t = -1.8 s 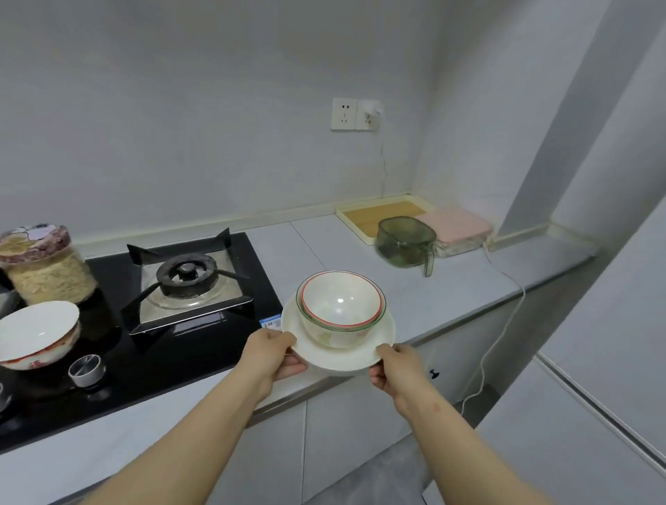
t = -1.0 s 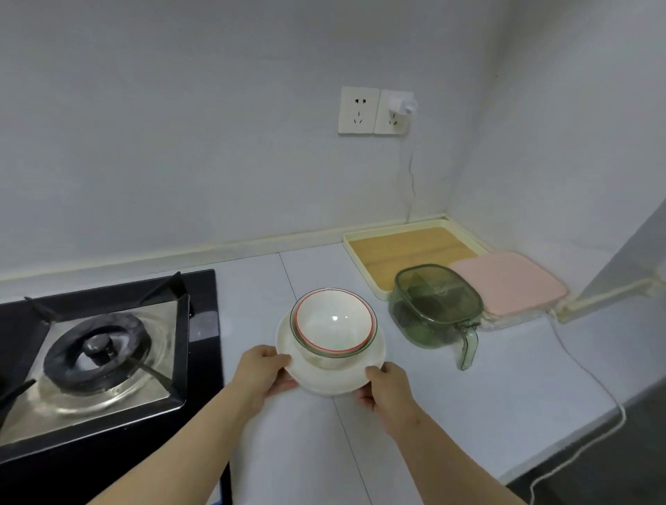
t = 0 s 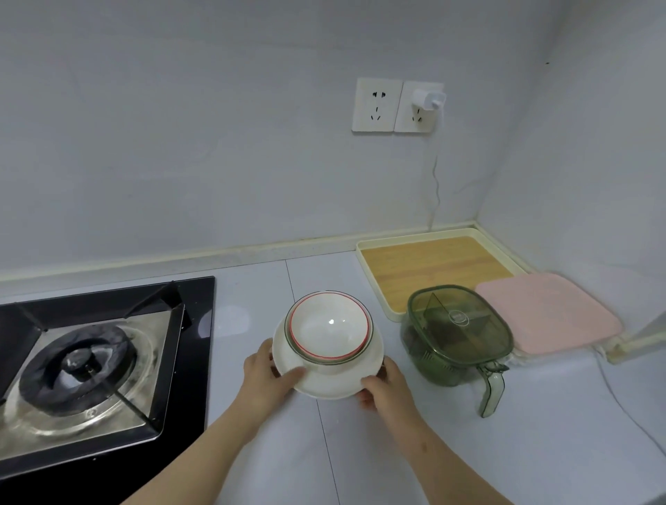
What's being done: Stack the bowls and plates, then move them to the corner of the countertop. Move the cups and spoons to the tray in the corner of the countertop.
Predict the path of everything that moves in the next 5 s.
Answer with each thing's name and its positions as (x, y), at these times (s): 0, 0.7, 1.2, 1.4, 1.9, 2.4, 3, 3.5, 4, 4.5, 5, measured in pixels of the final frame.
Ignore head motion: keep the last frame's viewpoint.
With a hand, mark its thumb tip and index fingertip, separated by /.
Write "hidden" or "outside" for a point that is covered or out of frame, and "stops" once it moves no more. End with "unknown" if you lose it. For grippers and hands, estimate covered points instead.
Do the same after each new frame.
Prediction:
white plate stacked with red- and green-rimmed bowls: (329, 340) (331, 297) (330, 274) (328, 268) (328, 267) (330, 269) (330, 269) (330, 269) hidden hidden hidden
left hand: (308, 368)/(289, 344) (318, 330)/(294, 295) (325, 305)/(293, 276) (327, 298)/(287, 272) (329, 299)/(290, 272) (310, 311)/(296, 294) (276, 377)/(281, 372) outside unknown
right hand: (360, 379)/(358, 364) (341, 343)/(346, 323) (335, 303)/(339, 282) (329, 303)/(341, 280) (337, 303)/(348, 276) (337, 324)/(349, 305) (323, 392)/(312, 390) outside unknown

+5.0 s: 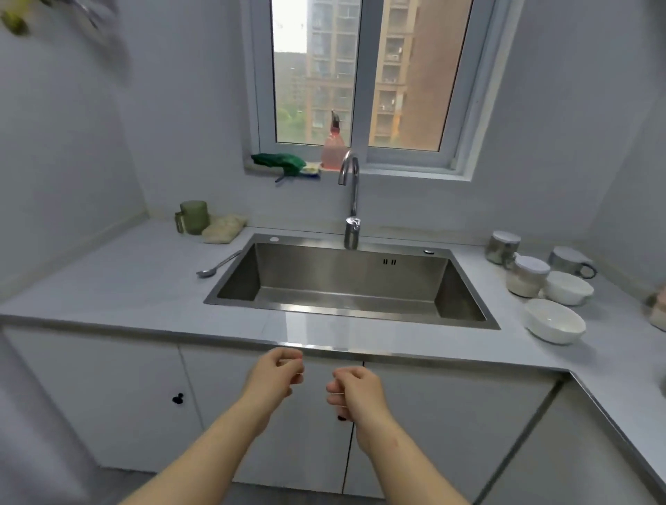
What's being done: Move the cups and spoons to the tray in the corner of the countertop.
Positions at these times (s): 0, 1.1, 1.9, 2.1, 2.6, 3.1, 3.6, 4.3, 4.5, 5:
metal spoon: (219, 264) (217, 258) (209, 228) (227, 213) (235, 210) (236, 212) (270, 213) (409, 417) outside hidden
green ribbed cup with handle: (194, 217) (194, 217) (194, 217) (194, 217) (192, 216) (189, 203) (247, 218) (379, 370) outside hidden
left hand: (299, 364)/(304, 357) (213, 270)/(204, 262) (200, 229)/(204, 215) (176, 211)/(172, 208) (184, 208)/(185, 217) (177, 203)/(176, 203) (235, 205)/(228, 210) (377, 339)/(357, 343) outside unknown
right hand: (339, 378)/(330, 378) (233, 266)/(226, 262) (221, 236)/(226, 243) (231, 221)/(228, 234) (241, 223)/(233, 229) (241, 226)/(232, 229) (273, 232)/(264, 233) (392, 452)/(370, 435) outside unknown

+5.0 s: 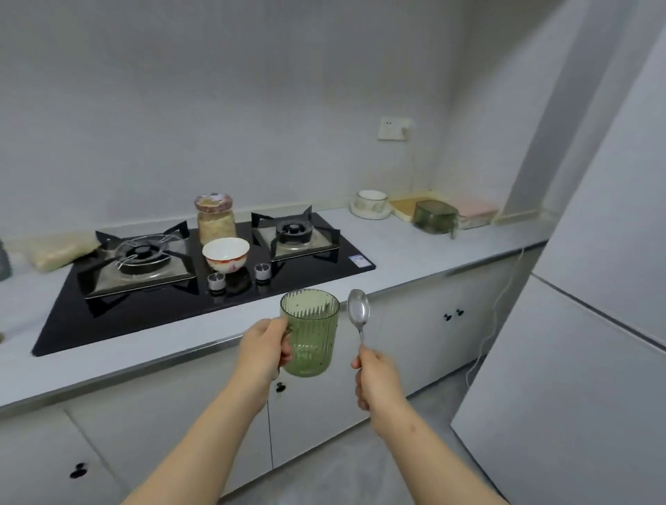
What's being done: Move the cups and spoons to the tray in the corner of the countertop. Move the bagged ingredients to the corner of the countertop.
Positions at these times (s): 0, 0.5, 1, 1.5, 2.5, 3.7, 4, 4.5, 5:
metal spoon: (360, 323) (423, 252) (461, 214) (453, 173) (420, 178) (404, 184) stops
green ribbed cup with handle: (309, 332) (381, 241) (429, 205) (429, 167) (401, 184) stops
left hand: (284, 318)/(285, 336) (368, 233)/(368, 241) (416, 200)/(421, 205) (419, 163)/(423, 169) (394, 187)/(400, 187) (386, 176)/(384, 174) (388, 178)/(388, 175) (390, 174)/(393, 170) (397, 173)/(401, 172)
right hand: (363, 351)/(355, 365) (420, 271)/(413, 270) (466, 223)/(460, 226) (456, 182)/(452, 184) (426, 181)/(424, 185) (409, 174)/(406, 175) (405, 175)/(405, 172) (411, 169)/(410, 169) (405, 177)/(406, 174)

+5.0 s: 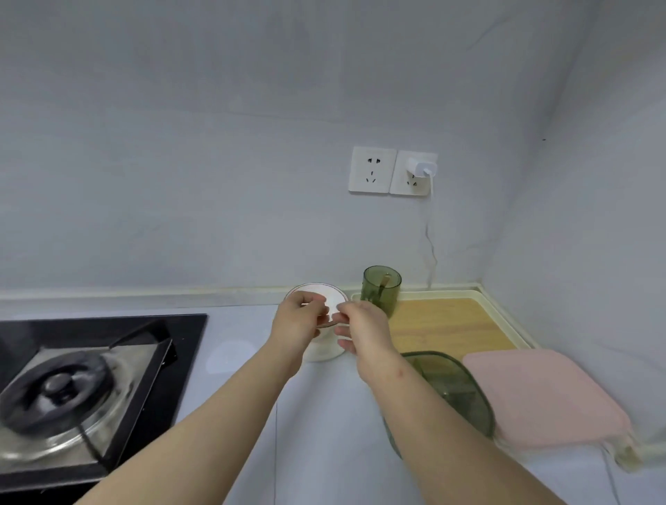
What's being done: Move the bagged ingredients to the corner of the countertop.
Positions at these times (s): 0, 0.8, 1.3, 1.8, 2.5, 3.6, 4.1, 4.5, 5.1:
right hand: (340, 311)/(338, 310) outside unknown

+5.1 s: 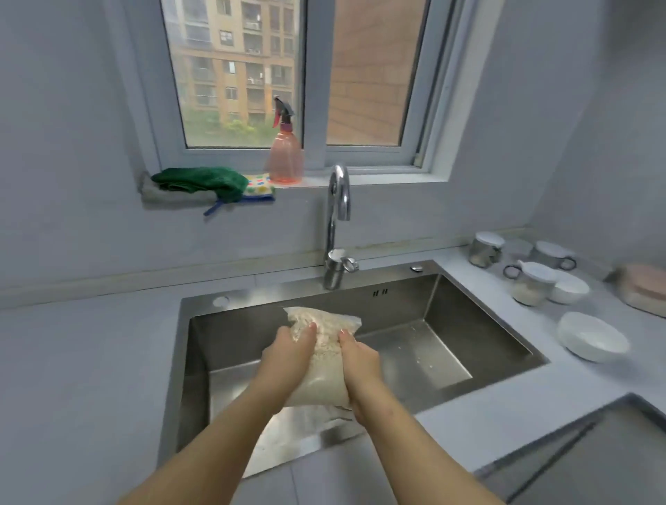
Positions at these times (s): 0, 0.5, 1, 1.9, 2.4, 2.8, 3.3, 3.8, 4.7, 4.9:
clear bag of oats: (322, 354) outside hidden hidden hidden hidden hidden hidden hidden hidden
left hand: (308, 319)/(301, 332) outside unknown
right hand: (337, 331)/(324, 349) outside unknown

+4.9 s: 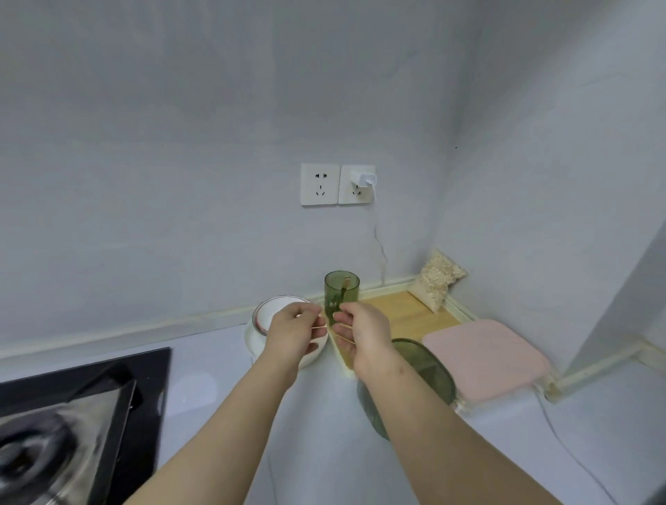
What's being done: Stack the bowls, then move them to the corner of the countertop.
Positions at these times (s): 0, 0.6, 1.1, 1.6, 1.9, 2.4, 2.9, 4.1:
left hand: (316, 309)/(323, 311) outside/(100, 495) unknown
right hand: (342, 309)/(338, 309) (132, 483)/(118, 489) unknown

